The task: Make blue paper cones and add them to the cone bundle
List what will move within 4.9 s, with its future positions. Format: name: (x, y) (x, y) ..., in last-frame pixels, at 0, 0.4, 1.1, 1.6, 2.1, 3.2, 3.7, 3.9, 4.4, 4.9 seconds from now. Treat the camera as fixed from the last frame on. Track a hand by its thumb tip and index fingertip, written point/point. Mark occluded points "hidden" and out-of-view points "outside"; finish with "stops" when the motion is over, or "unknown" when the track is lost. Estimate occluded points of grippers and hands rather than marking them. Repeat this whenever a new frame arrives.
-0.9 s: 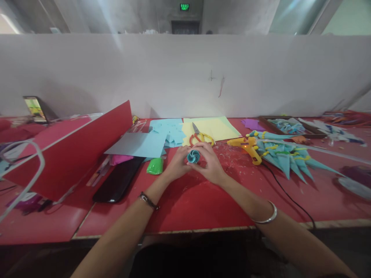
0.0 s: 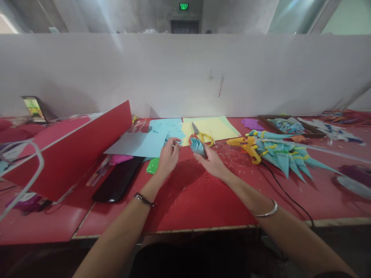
light blue paper cone: (198, 147) (195, 153) (192, 152) (192, 152) (192, 153) (194, 145) (196, 144) (197, 145) (193, 148) (190, 154)
left hand: (180, 147)/(184, 142) (191, 151)/(192, 146) (189, 149)/(191, 144) (189, 150)/(193, 144) (190, 151)/(194, 146) (191, 152)/(190, 144) (192, 151)/(192, 149) (193, 153)/(193, 152) (186, 152)/(189, 152) (198, 158)/(199, 150)
right hand: (195, 154)/(193, 148) (191, 160)/(189, 154) (191, 160)/(193, 141) (195, 150)/(190, 148) (194, 151)/(188, 148) (197, 149)/(190, 143) (196, 149)/(192, 145) (196, 150)/(192, 145) (192, 158)/(190, 156) (193, 162)/(187, 155)

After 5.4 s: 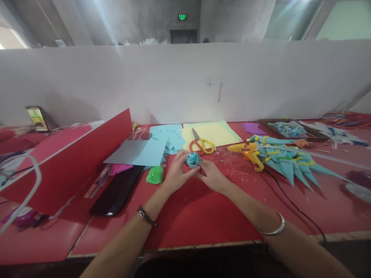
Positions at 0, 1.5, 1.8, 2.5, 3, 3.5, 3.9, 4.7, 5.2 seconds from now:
light blue paper cone: (193, 160) (181, 155) (182, 161) (188, 166) (183, 162) (186, 158) (183, 158) (180, 159) (179, 162)
left hand: (198, 166)/(197, 161) (190, 157)/(187, 158) (192, 160)/(188, 155) (199, 169)/(195, 157) (193, 163)/(189, 156) (185, 158)/(182, 146) (186, 155)/(182, 142) (186, 155)/(181, 144) (194, 160)/(191, 154)
right hand: (194, 170)/(188, 168) (191, 171)/(191, 179) (189, 177)/(192, 184) (193, 180)/(189, 184) (188, 175)/(189, 181) (190, 174)/(194, 181) (192, 174)/(191, 181) (189, 177)/(189, 180) (190, 173)/(188, 179)

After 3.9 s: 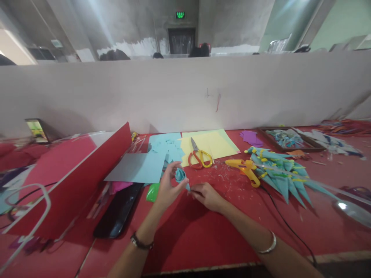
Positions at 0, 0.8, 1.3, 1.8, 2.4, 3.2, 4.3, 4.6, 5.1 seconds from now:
light blue paper cone: (182, 178) (179, 180) (179, 181) (185, 171) (184, 170) (200, 183) (202, 178) stops
left hand: (185, 178)/(181, 164) (185, 177)/(180, 163) (193, 182)/(190, 174) (192, 183)/(192, 183) (189, 180)/(190, 182) (190, 188)/(196, 182) (194, 191)/(196, 197) (195, 190)/(196, 194) (196, 190)/(195, 198)
right hand: (191, 192)/(190, 199) (188, 195)/(188, 197) (189, 191)/(188, 197) (189, 189)/(188, 199) (190, 190)/(192, 199) (191, 189)/(189, 183) (195, 184)/(194, 179) (195, 181)/(192, 179) (196, 179)/(195, 175)

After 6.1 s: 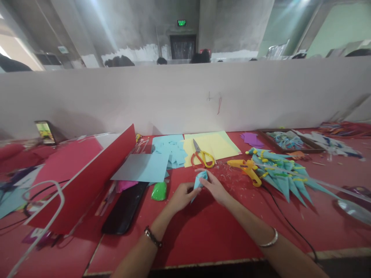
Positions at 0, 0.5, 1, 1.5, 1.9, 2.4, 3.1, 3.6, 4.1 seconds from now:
left hand: (201, 189)/(198, 196) (199, 186)/(197, 183) (198, 188)/(196, 183) (201, 190)/(198, 199) (197, 184)/(195, 197) (195, 184)/(194, 198) (195, 185)/(188, 202) (195, 184)/(187, 203) (196, 186)/(195, 197)
right hand: (199, 178)/(196, 173) (198, 182)/(194, 170) (198, 183)/(194, 173) (199, 182)/(197, 172) (208, 171)/(206, 170) (208, 171)/(207, 169) (208, 171)/(206, 170) (207, 172)/(206, 170) (203, 176)/(202, 172)

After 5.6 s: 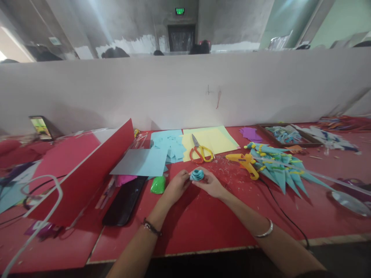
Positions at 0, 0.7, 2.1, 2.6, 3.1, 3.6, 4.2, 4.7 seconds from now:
light blue paper cone: (197, 175) (199, 168) (200, 166) (197, 165) (197, 162) (186, 168) (184, 169) (182, 169)
left hand: (191, 181)/(195, 181) (194, 180)/(191, 183) (194, 182)/(190, 190) (197, 184)/(193, 194) (196, 180)/(193, 185) (193, 175)/(192, 175) (197, 179)/(197, 179) (196, 181)/(197, 185)
right hand: (193, 182)/(191, 177) (195, 178)/(192, 173) (192, 179)/(189, 179) (193, 181)/(191, 180) (195, 176)/(195, 184) (191, 188)/(192, 193) stops

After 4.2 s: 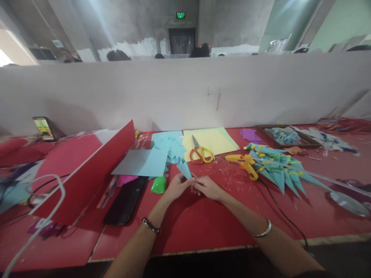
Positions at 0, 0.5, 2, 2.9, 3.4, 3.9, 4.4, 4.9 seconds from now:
light blue paper cone: (184, 168) (183, 169) (178, 168) (180, 171) (186, 175) (180, 175) (180, 175) hidden
small green plastic case: (159, 185) (159, 185) (159, 185) (159, 185) (159, 185) (161, 181) (170, 185) (182, 174)
left hand: (197, 179)/(197, 179) (196, 181)/(197, 185) (188, 171)/(191, 174) (187, 174)/(183, 175) (182, 179)/(181, 173) (162, 188)/(159, 174) (169, 192)/(175, 175) (186, 174)/(184, 169)
right hand: (191, 183)/(192, 193) (191, 186)/(192, 193) (192, 182)/(192, 191) (193, 188)/(186, 190) (201, 175)/(198, 178) (201, 175)/(198, 178) (199, 171)/(194, 173) (187, 174)/(186, 167)

